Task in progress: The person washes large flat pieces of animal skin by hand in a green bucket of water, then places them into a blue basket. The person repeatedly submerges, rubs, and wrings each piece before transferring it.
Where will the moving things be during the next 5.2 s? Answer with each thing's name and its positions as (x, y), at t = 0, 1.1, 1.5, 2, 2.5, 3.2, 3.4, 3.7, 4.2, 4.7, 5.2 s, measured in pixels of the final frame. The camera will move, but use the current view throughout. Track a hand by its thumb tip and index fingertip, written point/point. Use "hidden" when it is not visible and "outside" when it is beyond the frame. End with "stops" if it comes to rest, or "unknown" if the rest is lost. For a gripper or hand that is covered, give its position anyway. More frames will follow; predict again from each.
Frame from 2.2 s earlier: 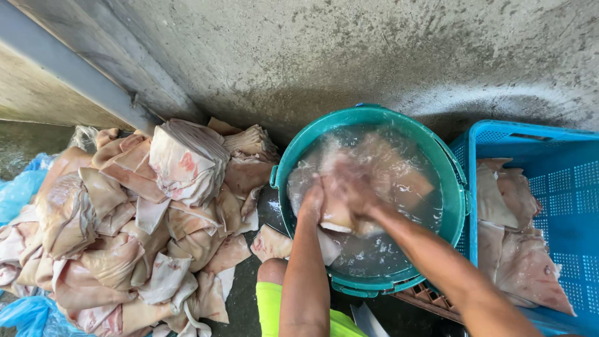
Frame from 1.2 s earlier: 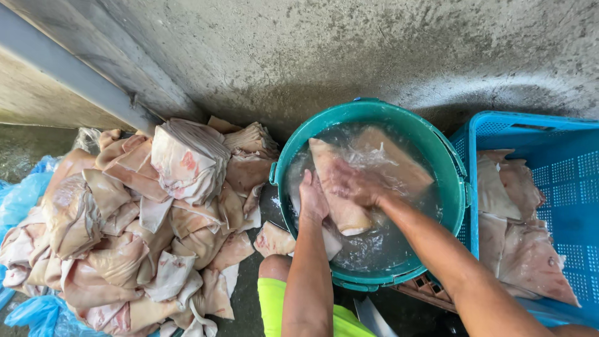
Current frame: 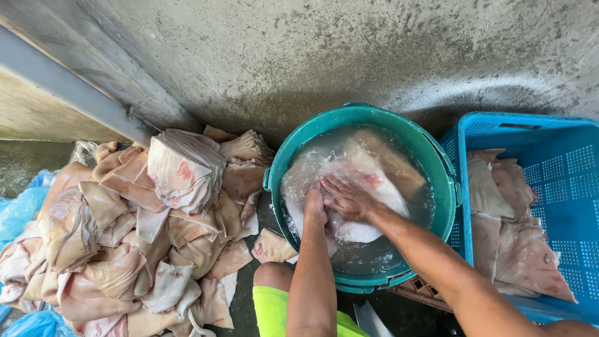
tan skin sheet with a pointed corner: (360, 198) (373, 205) (380, 170) (452, 147) (542, 190) (486, 178) (489, 175) (513, 167) (516, 189) stops
stack of pale pink skin sheets: (301, 192) (301, 192) (301, 192) (301, 192) (301, 192) (301, 192) (301, 192) (301, 192) (301, 192) (323, 195) (325, 192)
left hand: (319, 178)/(327, 179) (331, 171)/(356, 169) (351, 161)/(356, 153) (427, 141)/(423, 127) (522, 180)/(499, 175) (485, 203)/(478, 182) (487, 202)/(481, 178) (513, 189)/(526, 158) (390, 160)/(387, 135) (315, 191)/(283, 179) (307, 190)/(293, 187)
right hand: (325, 199)/(323, 176) (354, 172)/(356, 168) (411, 155)/(411, 145) (522, 136)/(524, 132) outside (496, 194)/(506, 185) (496, 192)/(506, 184) (525, 180)/(526, 173) (433, 159)/(429, 152) (341, 198)/(349, 187) (350, 198)/(359, 192)

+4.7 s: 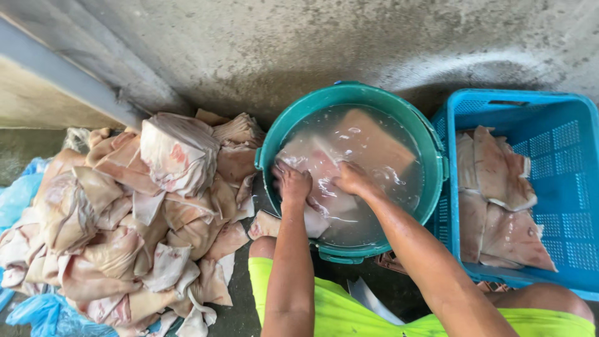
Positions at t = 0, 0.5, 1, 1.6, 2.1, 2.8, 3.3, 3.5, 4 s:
stack of pale pink skin sheets: (316, 180) (318, 176) (324, 175) (335, 183) (335, 186) (331, 181) (329, 183) (326, 180) (336, 176)
left hand: (308, 175)/(276, 164) (300, 175)/(286, 172) (300, 173)/(296, 169) (314, 174)/(310, 165) (311, 168)/(295, 153) (312, 163)/(297, 151) (308, 173)/(294, 162) (297, 170)/(292, 163) (298, 164)/(301, 165)
right hand: (333, 181)/(342, 170) (343, 182)/(352, 175) (351, 174)/(350, 170) (317, 163)/(306, 153) (320, 165)/(312, 166) (387, 164)/(386, 152) (356, 141)/(360, 150) (364, 140)/(365, 150) (374, 136)/(366, 147)

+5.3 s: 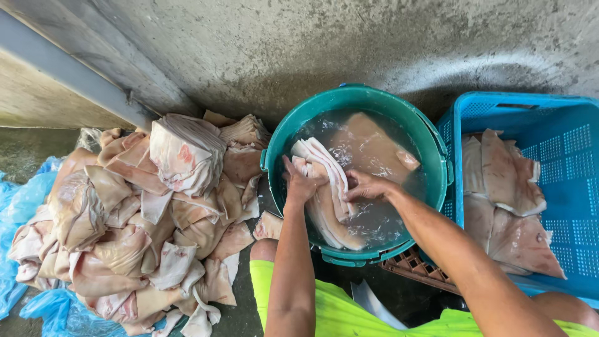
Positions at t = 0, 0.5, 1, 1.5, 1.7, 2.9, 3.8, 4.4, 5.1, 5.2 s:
stack of pale pink skin sheets: (326, 189) (322, 192) (319, 183) (311, 179) (313, 181) (320, 182) (318, 188) (332, 188) stops
left hand: (326, 180)/(281, 157) (343, 191)/(294, 159) (345, 200)/(311, 166) (326, 194)/(275, 163) (322, 191)/(274, 165) (349, 190)/(343, 166) (323, 173)/(295, 155) (304, 174)/(278, 164) (323, 180)/(302, 164) (323, 178)/(298, 163)
right hand: (348, 196)/(341, 180) (342, 197)/(340, 183) (342, 185)/(340, 174) (328, 169)/(327, 168) (325, 163)/(324, 160) (380, 155)/(409, 140) (327, 198)/(321, 189) (375, 150)/(365, 163) (374, 150)/(365, 159) (377, 147)/(366, 156)

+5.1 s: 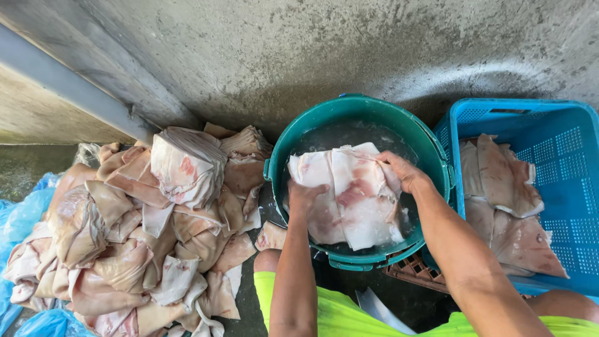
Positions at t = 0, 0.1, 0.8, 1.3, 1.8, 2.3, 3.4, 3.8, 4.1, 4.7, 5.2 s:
tan skin sheet with red streaks: (365, 197) (364, 195) (368, 200) (366, 199) (365, 201) (362, 198) (347, 181) (350, 181) (343, 183) (345, 187) (342, 189)
stack of pale pink skin sheets: (342, 197) (341, 195) (345, 197) (344, 196) (343, 198) (333, 194) (325, 178) stops
left hand: (329, 190)/(307, 174) (328, 188)/(304, 173) (331, 182)/(309, 176) (327, 181)/(307, 172) (327, 181)/(303, 175) (323, 176)/(300, 171) (324, 181)/(322, 171) (328, 186)/(327, 179) (318, 184)/(324, 180) (315, 186)/(317, 179) (312, 188)/(316, 182)
right hand: (378, 159)/(369, 168) (381, 156)/(370, 165) (369, 189)/(389, 165) (370, 192)/(383, 167) (363, 183)/(365, 167) (372, 183)/(368, 175) (351, 182)/(353, 165) (344, 190)/(344, 174) (342, 182)/(341, 167) (336, 182)/(334, 179) (347, 188)/(351, 171)

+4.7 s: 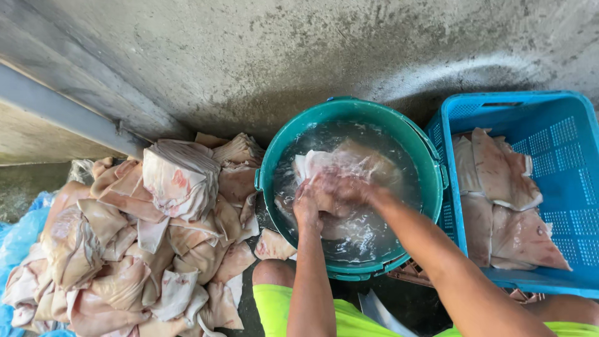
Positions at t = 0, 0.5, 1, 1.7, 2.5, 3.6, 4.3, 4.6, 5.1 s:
tan skin sheet with red streaks: (339, 189) (336, 191) (343, 175) (394, 150) (469, 122) (496, 172) (509, 176) stops
stack of pale pink skin sheets: (314, 180) (314, 180) (314, 180) (314, 180) (314, 180) (314, 180) (314, 180) (314, 180) (347, 180)
left hand: (308, 190)/(310, 182) (306, 192)/(310, 185) (334, 162)/(331, 146) (377, 182)/(365, 157) (437, 159)/(424, 142) (470, 207)/(471, 181) (514, 166)/(517, 157) (412, 149)/(414, 131) (349, 184)/(342, 174)
right hand: (330, 184)/(328, 181) (341, 189)/(344, 172) (359, 179)/(352, 147) (417, 159)/(417, 155) (501, 138)/(503, 126) (502, 190)/(508, 178) (509, 154)/(512, 142) (442, 147)/(445, 131) (371, 164)/(383, 163)

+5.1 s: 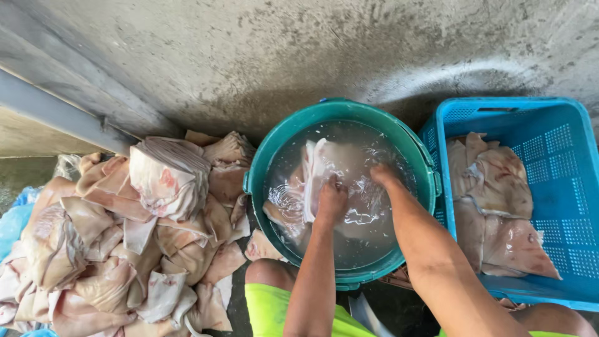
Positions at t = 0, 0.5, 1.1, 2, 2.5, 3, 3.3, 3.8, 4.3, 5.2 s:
stack of pale pink skin sheets: (339, 183) (336, 190) (344, 191) (325, 196) (326, 191) (316, 190) (319, 195) (326, 199) (334, 207) (335, 193)
pale skin piece with a red blotch: hidden hidden hidden hidden hidden hidden hidden hidden (349, 196) (352, 220)
left hand: (342, 186)/(335, 175) (336, 186)/(332, 177) (333, 176)/(330, 173) (331, 194)/(324, 181) (312, 184)/(313, 181) (306, 185)/(309, 184) (306, 189)/(308, 185) (331, 200)/(331, 188) (307, 189)/(309, 164) (324, 209)/(320, 169)
right hand: (365, 165)/(377, 164) (377, 180)/(385, 179) (374, 169)/(374, 163) (330, 167)/(328, 163) (330, 164)/(323, 165) (315, 140)/(315, 157) (304, 154)/(298, 165) (300, 161)/(309, 175) (343, 192)/(330, 186) (353, 222)/(345, 215)

